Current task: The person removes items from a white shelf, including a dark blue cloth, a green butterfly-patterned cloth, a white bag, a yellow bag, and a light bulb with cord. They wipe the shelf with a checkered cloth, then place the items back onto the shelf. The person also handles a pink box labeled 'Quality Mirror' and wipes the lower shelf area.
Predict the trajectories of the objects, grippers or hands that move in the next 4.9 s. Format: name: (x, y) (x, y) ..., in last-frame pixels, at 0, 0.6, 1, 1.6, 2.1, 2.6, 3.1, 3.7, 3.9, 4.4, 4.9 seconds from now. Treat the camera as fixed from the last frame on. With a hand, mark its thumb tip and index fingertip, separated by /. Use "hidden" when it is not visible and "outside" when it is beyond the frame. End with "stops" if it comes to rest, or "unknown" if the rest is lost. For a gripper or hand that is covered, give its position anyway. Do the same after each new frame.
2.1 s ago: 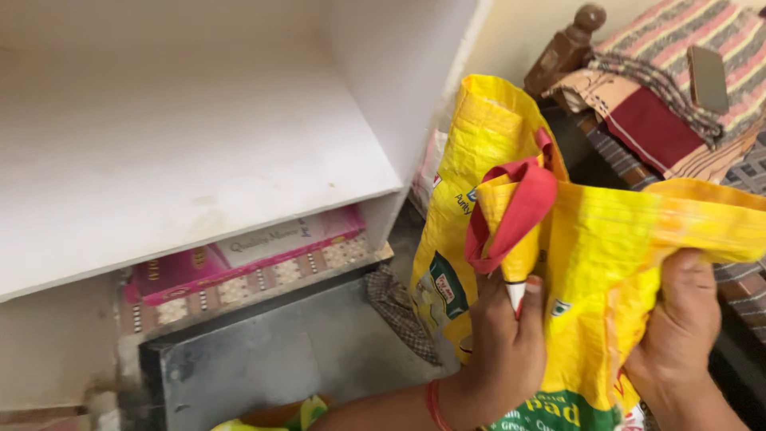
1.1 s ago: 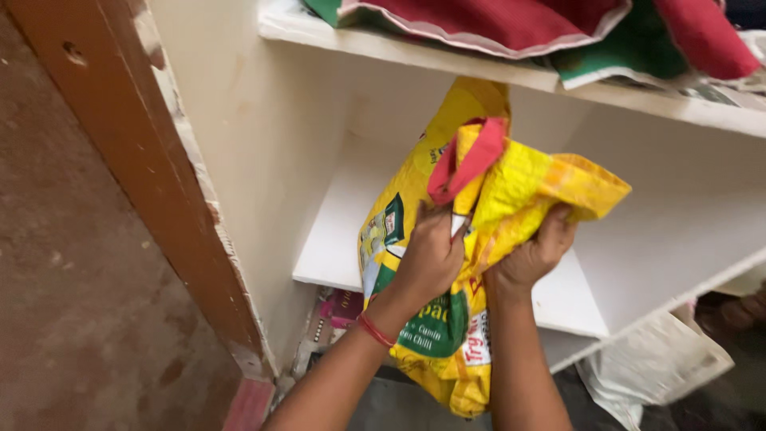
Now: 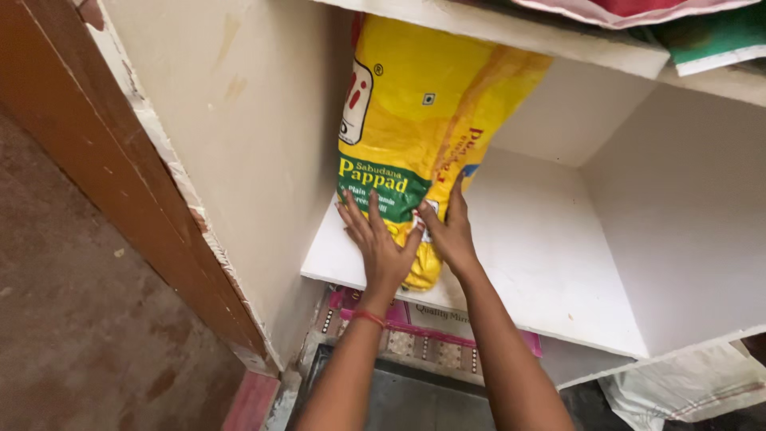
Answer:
yellow Pappad bag: (419, 132) (423, 135) (516, 164) stops
white woven bag with pink handles: (688, 389) (688, 389) (688, 389) (688, 389) (688, 389) (701, 395) (718, 426) outside outside outside outside
left hand: (420, 227)/(371, 191) (400, 223)/(355, 198) (439, 274)/(403, 250) outside outside outside/(608, 430) outside/(598, 424) outside/(582, 416) outside/(587, 406) outside/(616, 415) (617, 429)/(610, 420)
right hand: (423, 201)/(462, 168) (408, 219)/(425, 196) (444, 284)/(448, 258) outside outside outside outside outside outside outside outside

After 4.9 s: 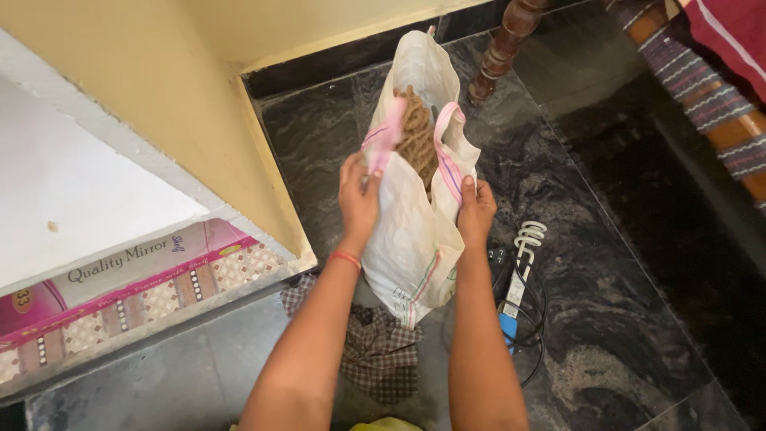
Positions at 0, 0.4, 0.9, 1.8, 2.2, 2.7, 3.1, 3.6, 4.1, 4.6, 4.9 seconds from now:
white woven bag with pink handles: (416, 186) (425, 201) (333, 277) hidden hidden hidden hidden outside outside outside outside
left hand: (379, 170)/(373, 165) (382, 188)/(376, 192) (327, 276)/(329, 267) unknown
right hand: (469, 179)/(462, 185) (480, 197)/(471, 200) (500, 227)/(494, 238) unknown

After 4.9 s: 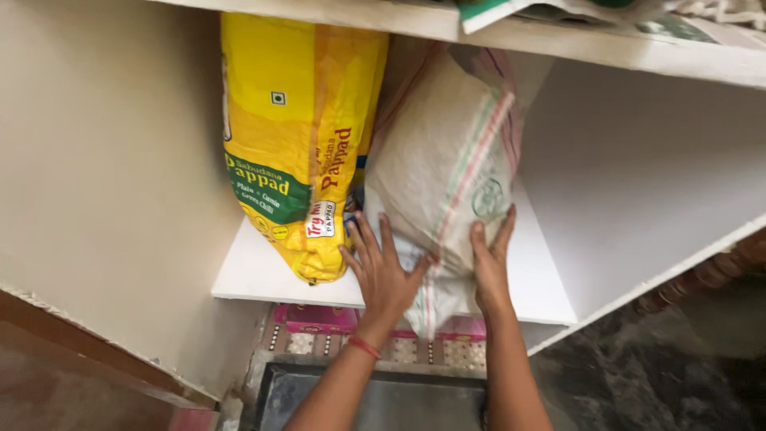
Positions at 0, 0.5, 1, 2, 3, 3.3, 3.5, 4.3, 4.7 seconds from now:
white woven bag with pink handles: (443, 174) (427, 166) (447, 230) stops
blue and white immersion heater with black cord: outside outside outside outside outside outside outside outside (549, 304)
left hand: (433, 259)/(379, 217) (428, 258)/(383, 228) outside/(552, 404) outside outside outside outside outside (506, 272)/(473, 256)
right hand: (475, 223)/(511, 208) (451, 211)/(488, 193) (553, 407)/(552, 389) outside outside outside outside outside (533, 304)/(538, 300)

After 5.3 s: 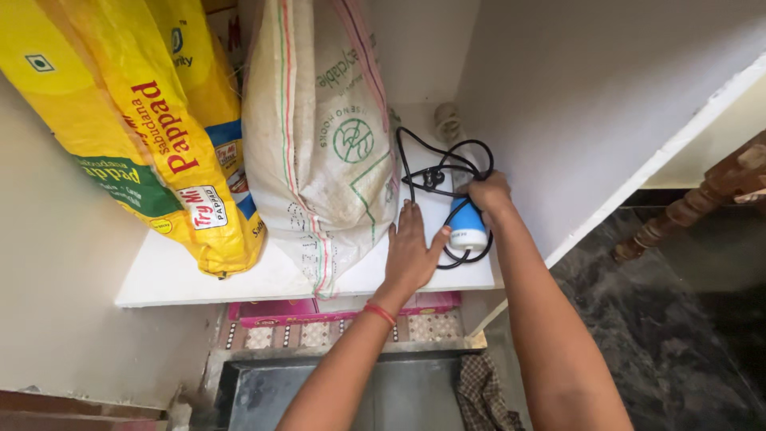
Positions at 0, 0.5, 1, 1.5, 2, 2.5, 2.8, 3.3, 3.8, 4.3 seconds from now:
blue and white immersion heater with black cord: (460, 186) (455, 186) (448, 179) (443, 195) (443, 195) hidden hidden hidden hidden hidden
pink Quality Mirror box: (341, 306) (341, 306) (341, 306) (341, 306) (341, 306) (341, 306) (341, 306) (341, 306) (351, 273) (349, 278)
left hand: (447, 229)/(412, 204) (446, 233)/(417, 212) (444, 227)/(415, 207) (441, 232)/(414, 208) (445, 230)/(427, 201) (418, 288)/(415, 264) (366, 327)/(345, 310) (327, 311)/(336, 306) (313, 304)/(333, 297) (348, 305)/(355, 322)
right hand: (459, 190)/(471, 187) (456, 238)/(476, 214) (452, 247)/(471, 218) (448, 243)/(477, 221) (452, 238)/(471, 214) (442, 281)/(461, 261) (408, 335)/(418, 322) (409, 304)/(402, 309) (405, 272)/(394, 282) (406, 304)/(400, 301)

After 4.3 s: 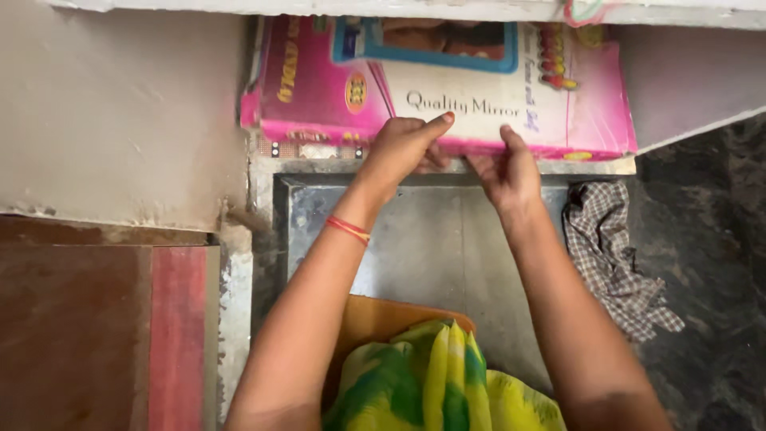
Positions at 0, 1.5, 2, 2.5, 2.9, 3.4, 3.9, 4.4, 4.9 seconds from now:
pink Quality Mirror box: (437, 66) (509, 171) (520, 185) (534, 200) (508, 240) (508, 287) (579, 365) (656, 325) (663, 319)
left hand: (442, 113)/(437, 140) (293, 132)/(252, 140) (305, 143)/(234, 134) (302, 140)/(264, 162) (292, 135)/(227, 151) (264, 173)/(233, 192) (358, 286)/(325, 291) (547, 287)/(522, 250) (573, 271)/(562, 227)
right hand: (505, 126)/(490, 118) (565, 216)/(575, 220) (545, 234)/(550, 219) (581, 227)/(584, 214) (576, 266)/(562, 252) (569, 294)/(562, 282) (640, 378)/(633, 358) (713, 413)/(699, 414) (729, 418)/(714, 425)

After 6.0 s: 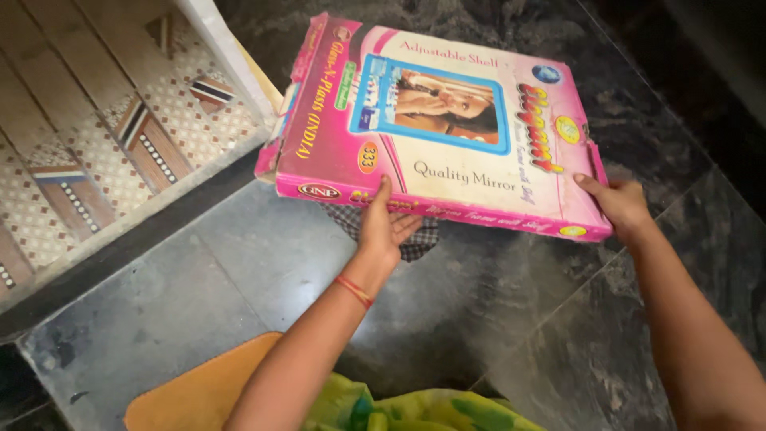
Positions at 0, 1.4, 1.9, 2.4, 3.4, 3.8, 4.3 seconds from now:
pink Quality Mirror box: (437, 114) (436, 125) (427, 137) stops
checkered cloth: (401, 237) outside (498, 132) outside outside (449, 55) (349, 171)
left hand: (385, 177)/(402, 185) (412, 212)/(425, 213) (405, 236)/(417, 241) (372, 195)/(344, 182) (369, 213)/(339, 190) (390, 216)/(348, 191) (401, 218)/(351, 195)
right hand: (579, 177)/(593, 183) (614, 6)/outside (553, 106)/(541, 83) (472, 93)/(471, 71) (631, 53)/(661, 35) (489, 71)/(497, 51) (395, 136)/(370, 129)

